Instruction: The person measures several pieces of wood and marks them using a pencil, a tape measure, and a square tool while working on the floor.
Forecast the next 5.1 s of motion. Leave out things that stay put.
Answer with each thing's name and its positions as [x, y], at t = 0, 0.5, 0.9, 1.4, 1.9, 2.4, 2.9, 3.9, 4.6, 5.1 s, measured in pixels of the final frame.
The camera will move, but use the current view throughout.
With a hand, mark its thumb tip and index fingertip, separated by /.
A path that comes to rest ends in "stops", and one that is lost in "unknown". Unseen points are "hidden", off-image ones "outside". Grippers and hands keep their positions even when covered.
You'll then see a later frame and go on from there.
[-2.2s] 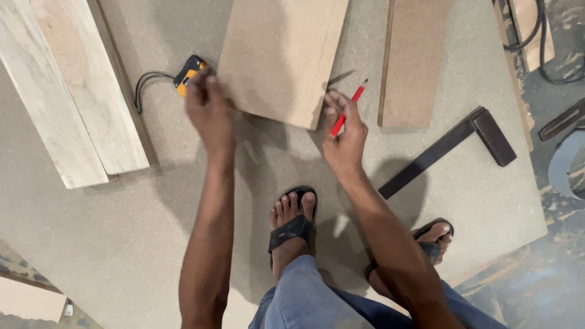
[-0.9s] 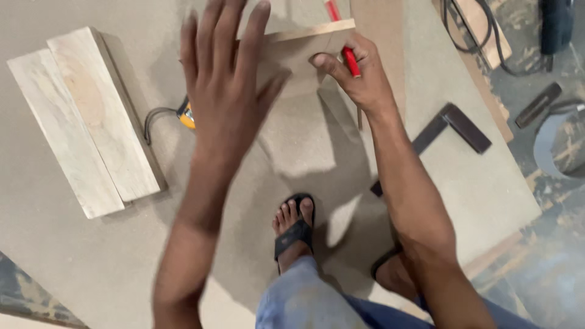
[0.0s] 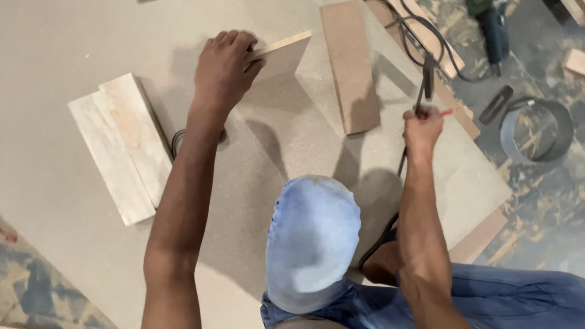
wide rectangular MDF board: [272, 66] [253, 69] [247, 71] [246, 71] [246, 65] [241, 69] stops
red carpenter pencil: [441, 114] [336, 60] [302, 75] [306, 78] [347, 31] [311, 55] [305, 57] [307, 59] [305, 57] [336, 98]
dark metal try square: [421, 96] [313, 61] [282, 72] [280, 69] [284, 66] [281, 71] [283, 70] [280, 68] [281, 70] [280, 74]
left hand: [259, 62]/[249, 44] [247, 55]/outside [246, 56]/[218, 12] [247, 49]/[215, 8] [242, 23]/[213, 2] [243, 33]/[211, 12] [243, 30]/[210, 10] [242, 28]/[208, 8] [244, 30]/[209, 10] [248, 35]/[208, 19]
right hand: [407, 112]/[412, 110] [320, 68]/[314, 77] [291, 91]/[287, 100] [293, 83]/[289, 83] [346, 33]/[341, 13] [314, 62]/[308, 44] [308, 68]/[300, 48] [309, 67]/[302, 46] [307, 65]/[299, 45] [317, 91]/[308, 86]

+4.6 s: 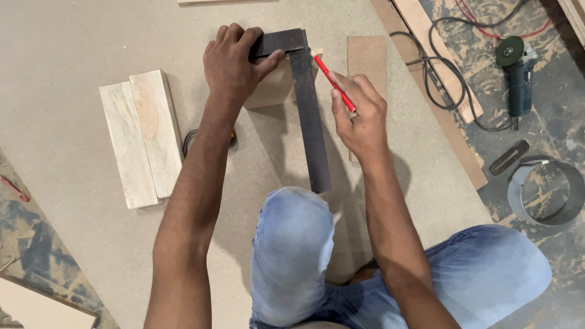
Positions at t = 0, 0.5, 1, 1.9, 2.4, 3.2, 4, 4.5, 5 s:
wide rectangular MDF board: [274, 87] [273, 86] [282, 88] [296, 102] [304, 141] [296, 128] [291, 107] [309, 107] [290, 113]
red carpenter pencil: [334, 82] [352, 124] [344, 142] [437, 179] [378, 112] [400, 135] [349, 138] [346, 143] [368, 141]
dark metal try square: [305, 95] [304, 98] [331, 89] [418, 186] [407, 178] stops
narrow brown MDF strip: [368, 73] [368, 73] [368, 73] [368, 73] [368, 73] [360, 106] [374, 120] stops
left hand: [282, 56]/[257, 35] [284, 60]/[254, 41] [285, 62]/[254, 37] [293, 96]/[271, 87] [311, 115]/[300, 89] [282, 176]/[281, 152] [250, 140]/[237, 124] [291, 129]/[276, 110] [264, 132]/[271, 135]
right hand: [334, 89]/[331, 72] [337, 114]/[329, 110] [327, 131]/[321, 130] [398, 174]/[420, 163] [350, 124]/[353, 123] [361, 149]/[382, 132] [328, 157]/[338, 137] [326, 161]/[337, 142] [346, 152]/[359, 136]

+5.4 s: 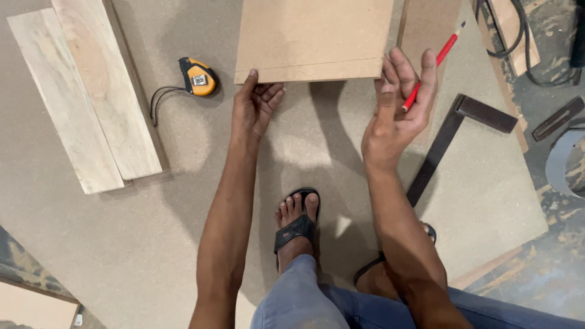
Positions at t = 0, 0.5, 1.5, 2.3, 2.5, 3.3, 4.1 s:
wide rectangular MDF board: [315, 27] [298, 35] [278, 28] stops
red carpenter pencil: [433, 68] [439, 70] [364, 54] [343, 28] [334, 23] [367, 43] [355, 37]
yellow and black tape measure: [199, 78] [199, 78] [198, 73] [194, 107] [193, 109] [199, 127] [199, 127]
pale wooden plank with pinkish knot: [107, 84] [107, 84] [107, 84] [107, 84] [107, 84] [108, 91] [98, 98]
left hand: [253, 70]/[268, 73] [258, 75]/[271, 78] [221, 82]/[193, 56] [215, 118]/[203, 96] [214, 119]/[202, 99] [159, 101]/[102, 100] [154, 108]/[106, 104]
right hand: [390, 84]/[429, 56] [394, 78]/[425, 55] [337, 91]/[347, 64] [322, 77]/[328, 47] [315, 76]/[321, 44] [326, 80]/[351, 45] [316, 76]/[337, 44]

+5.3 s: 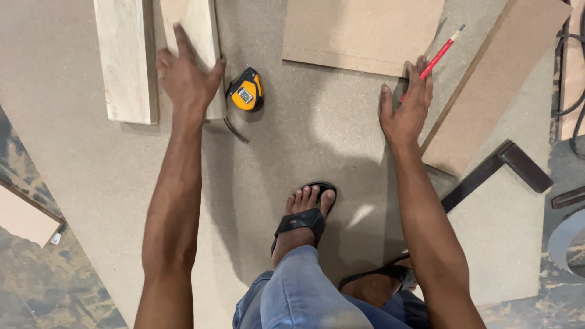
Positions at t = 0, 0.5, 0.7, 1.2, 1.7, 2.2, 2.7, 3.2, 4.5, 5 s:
wide rectangular MDF board: [360, 26] [360, 26] [360, 26] [360, 26] [360, 26] [360, 26] [360, 26] [360, 26] [377, 40] [404, 7]
red carpenter pencil: [435, 60] [438, 63] [433, 70] [434, 62] [433, 53] [511, 52] [502, 38] [443, 34] [488, 45] [477, 33]
pale wooden plank with grey streaks: [124, 38] [124, 38] [124, 38] [134, 23] [184, 26] [374, 46] [366, 36] [315, 38] [184, 45] [184, 45]
right hand: [386, 87]/[410, 62] [389, 91]/[412, 67] [388, 93]/[410, 70] [389, 87]/[409, 65] [387, 79]/[413, 56] [464, 61]/[465, 68] [463, 34]/[467, 31] [402, 35]/[422, 14] [449, 48]/[475, 35] [453, 38]/[464, 36]

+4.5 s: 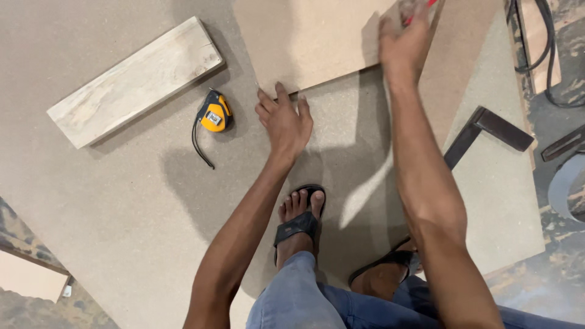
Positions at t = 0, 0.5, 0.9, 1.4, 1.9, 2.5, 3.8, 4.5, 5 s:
wide rectangular MDF board: [315, 32] outside [307, 31] [302, 65] stops
red carpenter pencil: [422, 7] [387, 2] [375, 39] [363, 77] [328, 107] [348, 89] [377, 111] [372, 104] [371, 104]
yellow and black tape measure: [214, 112] [214, 112] [216, 114] [270, 118] [307, 120] [250, 102] stops
left hand: [302, 99]/[275, 85] [258, 96]/[232, 70] [233, 118]/[200, 98] [275, 119]/[270, 102] [320, 127]/[306, 91] [257, 108]/[252, 91] stops
right hand: [386, 21]/[408, 1] [368, 13]/[376, 8] unknown

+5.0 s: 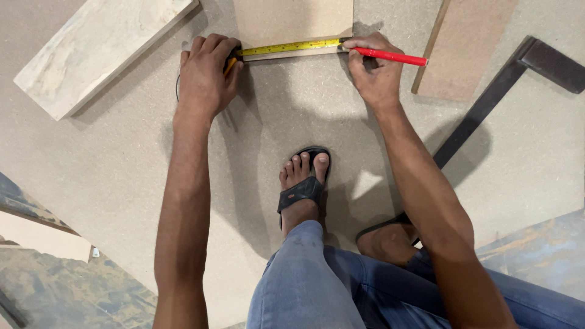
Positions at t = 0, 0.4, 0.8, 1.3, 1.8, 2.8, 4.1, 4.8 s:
red carpenter pencil: [386, 55] [386, 56] [387, 56] [353, 49] [339, 53] [338, 52] outside outside
yellow and black tape measure: [231, 60] [232, 61] [232, 61] [241, 62] [243, 62] [243, 62] outside outside
left hand: [239, 67]/[236, 46] [239, 66]/[236, 46] [238, 67]/[236, 46] [246, 68]/[242, 47] [248, 69]/[243, 47] [249, 66]/[242, 45] outside outside
right hand: [353, 50]/[348, 45] [354, 51]/[348, 46] [353, 52]/[347, 47] [321, 51]/[318, 47] [312, 52]/[306, 47] [312, 51]/[305, 46] outside outside

